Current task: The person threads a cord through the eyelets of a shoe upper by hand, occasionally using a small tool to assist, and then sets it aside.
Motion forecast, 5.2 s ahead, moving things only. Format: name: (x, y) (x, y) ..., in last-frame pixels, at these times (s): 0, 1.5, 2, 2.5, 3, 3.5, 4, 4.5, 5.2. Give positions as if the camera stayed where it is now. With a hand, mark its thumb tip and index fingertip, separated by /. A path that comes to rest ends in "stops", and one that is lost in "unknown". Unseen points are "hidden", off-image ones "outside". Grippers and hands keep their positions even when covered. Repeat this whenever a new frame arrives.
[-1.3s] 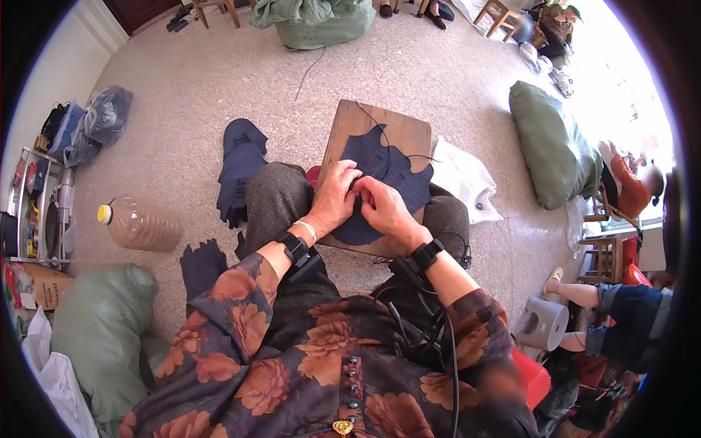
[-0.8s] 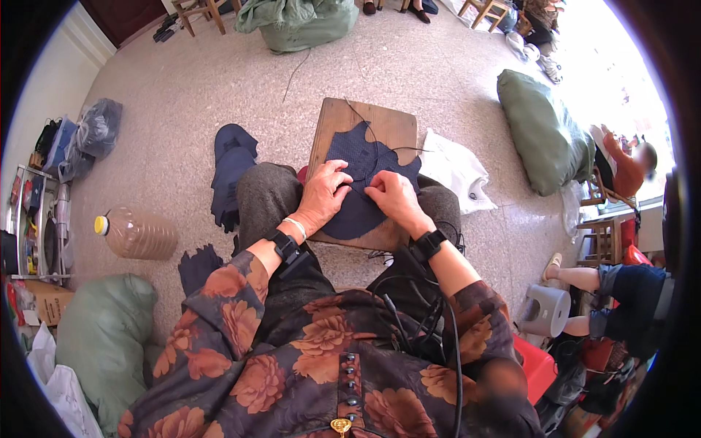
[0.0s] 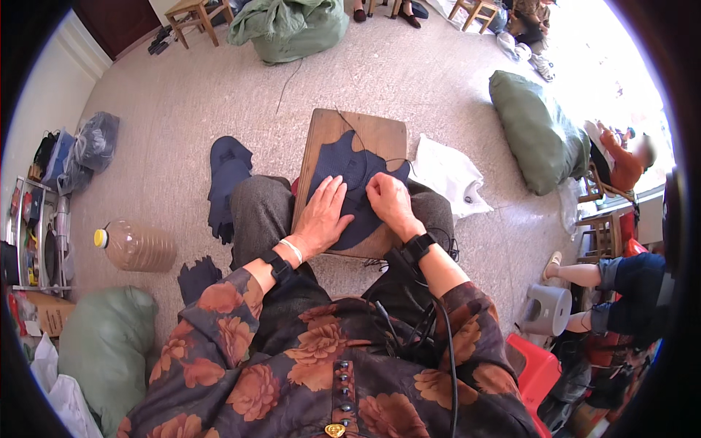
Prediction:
black shoelace cord: (365, 168) (354, 185) (359, 187) (366, 170) (366, 164) (368, 170) (364, 173) (361, 202) (362, 201)
left hand: (350, 216)/(344, 182) (350, 177)/(344, 178) (365, 186)/(362, 189) (381, 149)/(380, 152) (376, 137)/(374, 136) (380, 144)/(378, 141) (380, 139)/(379, 138) (336, 165)/(341, 166) (358, 200)/(355, 197)
right hand: (369, 185)/(374, 187) (357, 196)/(362, 197) (361, 205)/(364, 203) (358, 207)/(359, 203) (359, 205)/(359, 200) (379, 157)/(378, 148) (387, 164)/(383, 157) (409, 183)/(398, 189) (381, 203)/(385, 203)

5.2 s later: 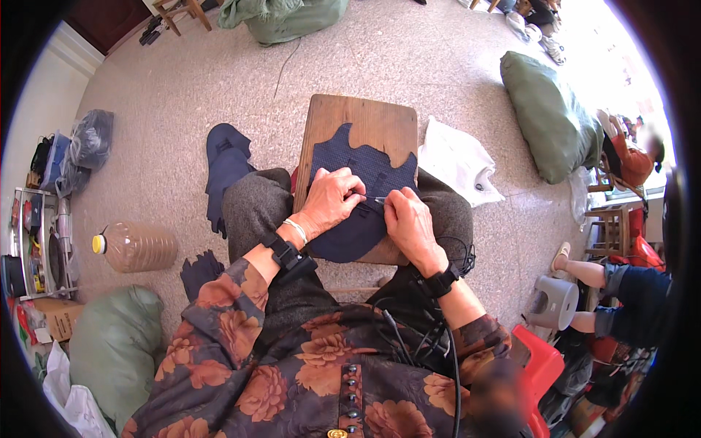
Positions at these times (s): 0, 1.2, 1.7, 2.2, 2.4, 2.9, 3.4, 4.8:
black shoelace cord: (367, 201) (365, 194) (367, 193) (364, 188) (364, 182) (358, 178) (361, 179) (351, 182)
left hand: (363, 199)/(359, 196) (354, 191)/(361, 182) (358, 192)/(360, 177) (358, 198)/(355, 195) (361, 220)/(358, 213) (363, 226)/(360, 219) (361, 206)/(358, 203) (322, 173)/(319, 173)
right hand: (388, 203)/(392, 203) (380, 200)/(384, 199) (382, 200)/(387, 198) (376, 191)/(381, 192) (369, 187)/(377, 185) (355, 143)/(361, 151) (360, 134)/(361, 141) (368, 195)/(363, 181)

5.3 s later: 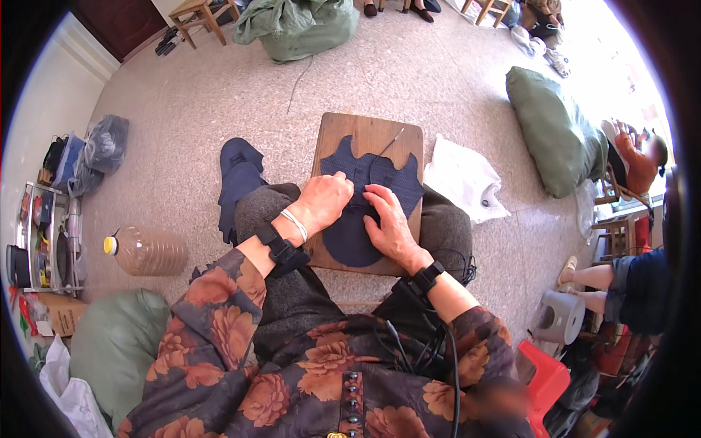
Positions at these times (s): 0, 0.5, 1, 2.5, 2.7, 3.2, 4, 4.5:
black shoelace cord: (360, 191) (358, 195) (358, 196) (374, 204) (378, 203) (381, 199) (372, 193) (375, 183)
left hand: (340, 194)/(339, 192) (338, 191)/(337, 188) (344, 191)/(342, 189) (344, 188)/(347, 180) (345, 194)/(348, 183) (391, 229)/(395, 222) (366, 178)/(371, 183) (378, 182)/(383, 185)
right hand: (368, 218)/(366, 194) (375, 208)/(371, 191) (377, 205)/(374, 193) (451, 232)/(455, 231) (458, 229)/(462, 229) (403, 219)/(405, 222) (385, 200)/(386, 197) (378, 209)/(372, 202)

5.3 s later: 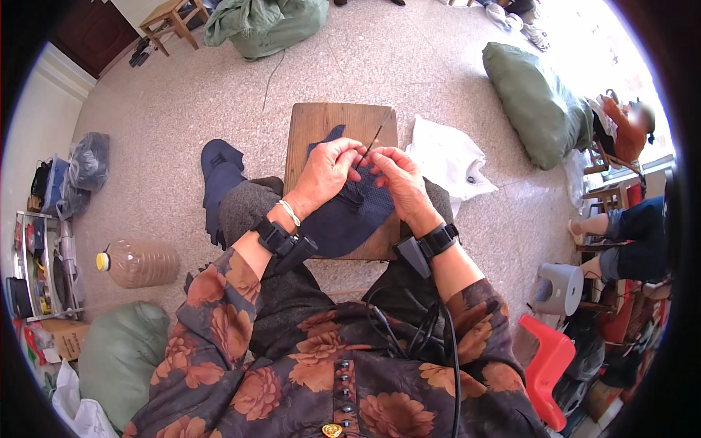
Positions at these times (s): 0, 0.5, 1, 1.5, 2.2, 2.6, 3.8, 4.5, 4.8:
black shoelace cord: (358, 172) (358, 173) (361, 178) (349, 189) (363, 190) (365, 186) (363, 192) (362, 176) (362, 176)
left hand: (356, 150)/(364, 151) (363, 158)/(369, 170) (365, 159)/(367, 162) (325, 170)/(320, 170) (361, 197)/(363, 177) (360, 196)/(362, 171) (355, 212)/(354, 202) (365, 221)/(362, 183) (364, 220)/(360, 182)
right hand: (377, 154)/(369, 154) (367, 159)/(362, 157) (383, 147)/(376, 147) (400, 185)/(395, 178) (389, 192)/(390, 192) (387, 194)/(391, 194) (361, 162)/(361, 157) (376, 159)/(371, 155) (369, 174)/(372, 171)

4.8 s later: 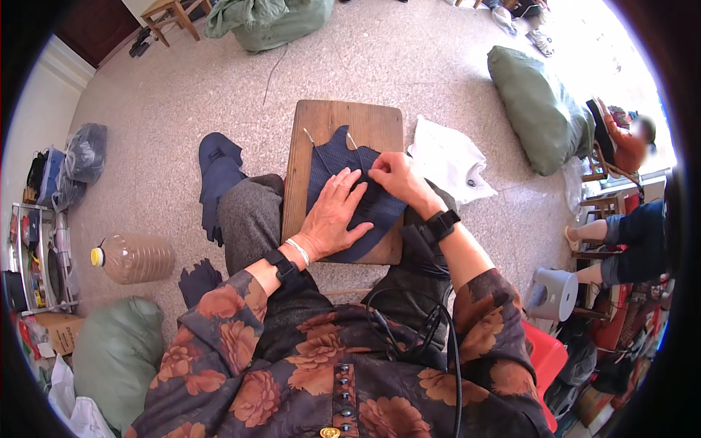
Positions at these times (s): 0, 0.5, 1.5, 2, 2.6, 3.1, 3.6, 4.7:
black shoelace cord: (365, 176) (352, 187) (354, 190) (357, 192) (355, 193) (356, 193) (355, 192) (347, 186)
left hand: (366, 222)/(364, 184) (362, 232)/(371, 214) (337, 178)/(336, 174) (342, 197)/(339, 190) (334, 184)/(334, 181) (343, 196)/(340, 191) (340, 193)/(337, 186) (341, 182)/(344, 176)
right hand: (373, 175)/(376, 171) (376, 166)/(382, 164) (379, 171)/(375, 165) (380, 197)/(377, 195) (379, 195)/(377, 193) (373, 194)/(374, 193) (374, 195)/(376, 191) (348, 196)/(350, 189)

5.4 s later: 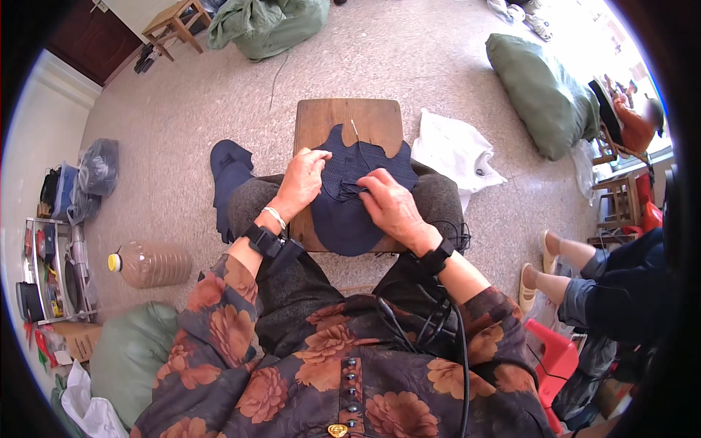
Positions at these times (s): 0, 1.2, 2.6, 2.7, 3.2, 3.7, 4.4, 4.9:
black shoelace cord: (349, 185) (355, 175) (344, 172) (344, 173) (361, 180) (369, 176) (367, 181) (366, 184)
left hand: (326, 155)/(330, 154) (343, 170)/(347, 165) (336, 169)/(334, 170) (335, 165)/(334, 166) (338, 175)/(339, 167) (358, 178)/(360, 175) (357, 170)/(357, 166) (359, 177)/(359, 175)
right hand: (361, 197)/(361, 187) (365, 192)/(361, 167) (352, 174)/(355, 169) (354, 171)/(356, 167) (393, 183)/(398, 182) (386, 165)/(384, 166) (386, 193)/(390, 191) (387, 175)/(382, 173)

